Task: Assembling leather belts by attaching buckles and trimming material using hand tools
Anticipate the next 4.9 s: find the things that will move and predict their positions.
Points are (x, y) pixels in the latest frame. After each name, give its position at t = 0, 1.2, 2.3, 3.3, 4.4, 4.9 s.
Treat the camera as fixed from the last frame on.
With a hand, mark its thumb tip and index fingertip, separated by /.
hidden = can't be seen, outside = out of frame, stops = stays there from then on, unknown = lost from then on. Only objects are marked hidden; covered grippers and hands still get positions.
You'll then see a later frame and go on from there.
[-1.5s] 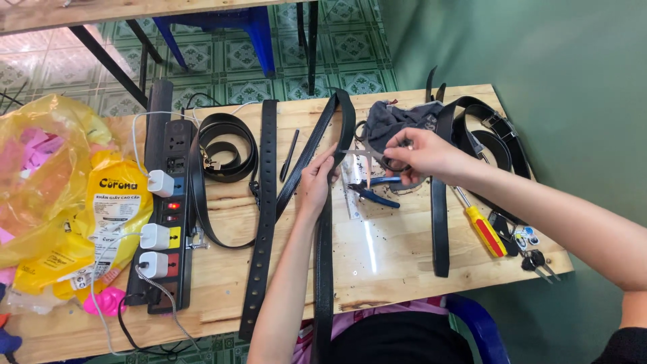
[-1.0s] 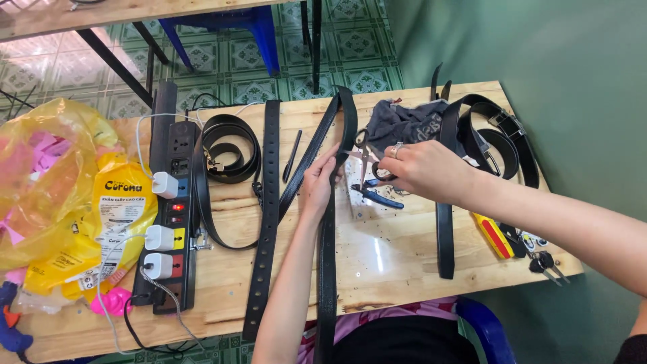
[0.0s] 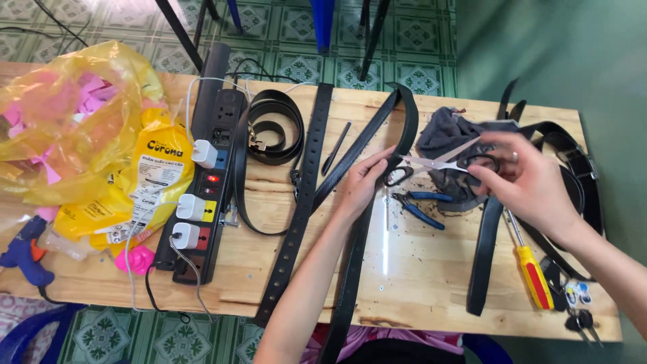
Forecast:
black leather belt strap: (364, 212) (367, 209) (367, 204) (367, 198) (365, 205) (366, 207)
right hand: (471, 172)/(480, 140) (458, 176)/(445, 159) (446, 171)/(443, 166) (454, 173)/(448, 179) (469, 170)/(466, 162) (459, 194)/(456, 170)

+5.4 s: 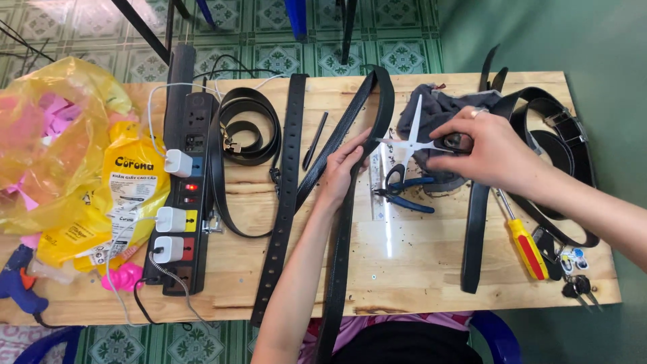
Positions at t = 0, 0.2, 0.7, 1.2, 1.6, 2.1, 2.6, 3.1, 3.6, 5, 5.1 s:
black-handled scissors: (411, 147) (411, 149) (414, 148) (437, 146) (480, 135) (456, 153) stops
black leather belt strap: (348, 200) (347, 201) (348, 200) (349, 203) (349, 199) (348, 200) (362, 190) (373, 189) (370, 185) (388, 192) (391, 188)
left hand: (361, 149)/(368, 132) (364, 148)/(370, 130) (363, 149)/(369, 131) (362, 147)/(367, 130) (361, 148)/(370, 137) (361, 148)/(371, 141) (386, 170)/(394, 159) (393, 175)/(401, 162) (387, 169)/(394, 157) (394, 177)/(400, 166) (393, 174)/(399, 161)
right hand: (436, 158)/(433, 139) (447, 153)/(433, 139) (432, 177)/(426, 148) (480, 124)/(456, 120) (516, 138)/(506, 132) (485, 172)/(518, 147) (401, 168)/(404, 154) (409, 164)/(412, 166) (414, 163)/(414, 158) (411, 169)/(413, 164) (411, 168)/(414, 163)

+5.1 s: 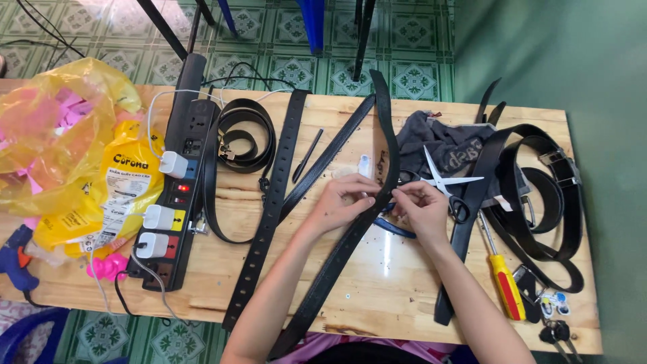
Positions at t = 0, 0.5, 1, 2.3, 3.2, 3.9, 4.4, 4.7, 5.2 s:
black leather belt strap: (372, 212) (376, 214) (376, 218) (382, 214) (339, 213) (347, 212) (351, 210) stops
blue-handled cutting pliers: (390, 220) (390, 220) (390, 220) (390, 220) (385, 220) (393, 199) stops
left hand: (373, 200)/(380, 187) (324, 106)/(338, 77) (319, 102)/(308, 79) (379, 201)/(375, 181) (362, 187)/(352, 177) (366, 193)/(363, 185) (369, 198)/(367, 190) stops
right hand: (395, 194)/(398, 190) (396, 195)/(399, 195) (396, 196)/(400, 197) (395, 198)/(403, 193) (380, 226)/(393, 220) (389, 205)/(393, 197) (386, 203)/(393, 200) stops

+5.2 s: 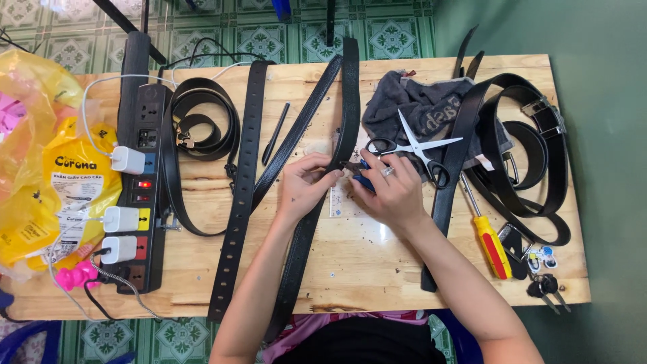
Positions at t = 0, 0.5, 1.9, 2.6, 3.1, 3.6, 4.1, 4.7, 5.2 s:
right hand: (353, 175)/(365, 175) (350, 173)/(373, 182) (359, 168)/(380, 177) (354, 173)/(373, 181) stops

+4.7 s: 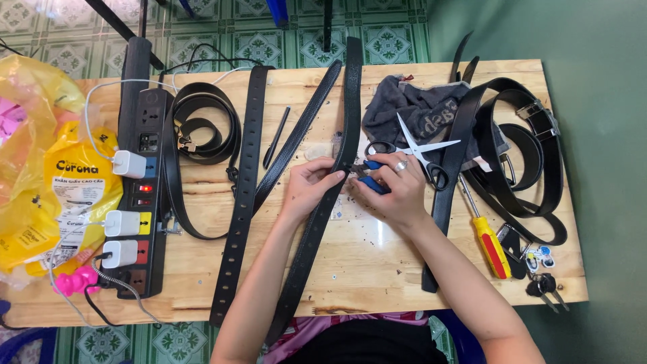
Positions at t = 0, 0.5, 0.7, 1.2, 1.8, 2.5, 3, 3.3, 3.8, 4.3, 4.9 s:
left hand: (345, 173)/(342, 165) (348, 176)/(346, 166) (349, 176)/(346, 167) (342, 168)/(342, 159) (315, 154)/(322, 157) (336, 171)/(335, 163) (341, 175)/(336, 164) (344, 176)/(339, 165) (345, 175)/(341, 163) (349, 178)/(344, 164) (350, 179)/(343, 164)

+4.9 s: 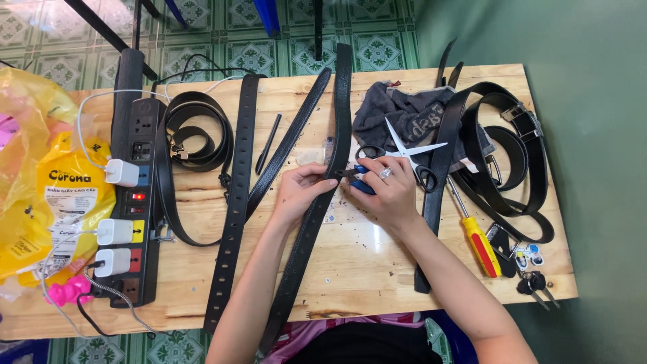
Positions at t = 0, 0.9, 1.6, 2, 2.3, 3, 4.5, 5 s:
black leather belt strap: (325, 194) (326, 194) (328, 194) (327, 194) (324, 187) (323, 192) (322, 194) (309, 204)
left hand: (341, 183)/(334, 169) (342, 182)/(335, 168) (343, 184)/(337, 169) (342, 184)/(336, 168) (334, 184)/(323, 144) (337, 174)/(337, 172) (317, 177)/(320, 161) (309, 173)/(312, 155)
right hand: (345, 178)/(366, 184) (355, 174)/(368, 185) (346, 174)/(367, 184) (348, 171)/(369, 181) (349, 176)/(364, 182) (339, 179)/(361, 183) (349, 180)/(363, 181) (346, 192)/(360, 183)

